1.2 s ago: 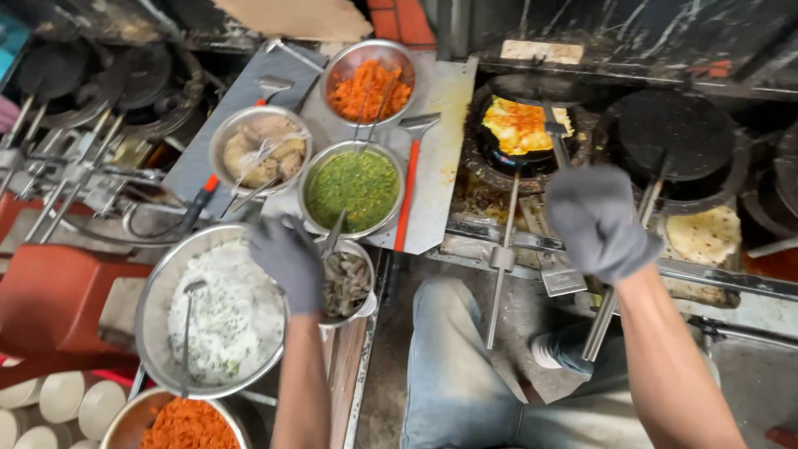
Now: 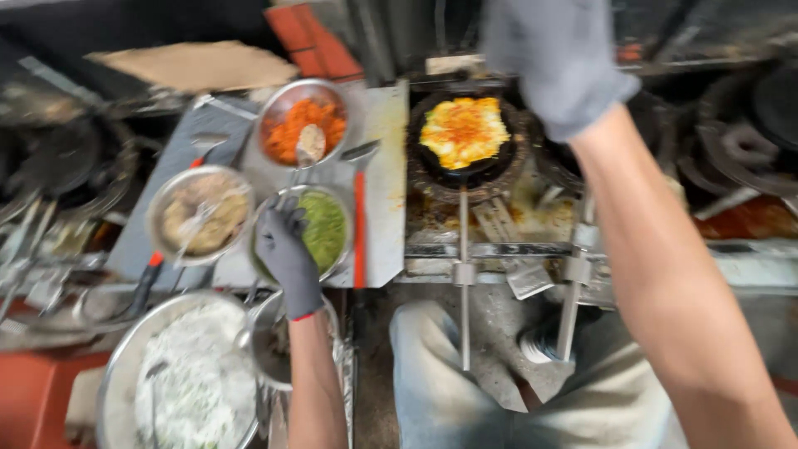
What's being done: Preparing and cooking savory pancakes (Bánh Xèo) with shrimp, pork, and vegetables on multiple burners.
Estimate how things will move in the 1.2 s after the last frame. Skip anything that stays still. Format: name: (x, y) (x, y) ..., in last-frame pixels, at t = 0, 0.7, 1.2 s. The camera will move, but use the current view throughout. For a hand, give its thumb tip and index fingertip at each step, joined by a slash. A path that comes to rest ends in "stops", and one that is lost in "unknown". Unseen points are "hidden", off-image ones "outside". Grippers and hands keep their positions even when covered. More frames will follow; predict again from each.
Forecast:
metal spoon: (301, 168) (264, 196) (236, 217)
left hand: (270, 212)/(280, 197) (473, 163)/(475, 144) (237, 249)/(233, 239)
right hand: (536, 23)/(544, 66) (478, 10)/outside (494, 212)/(524, 232)

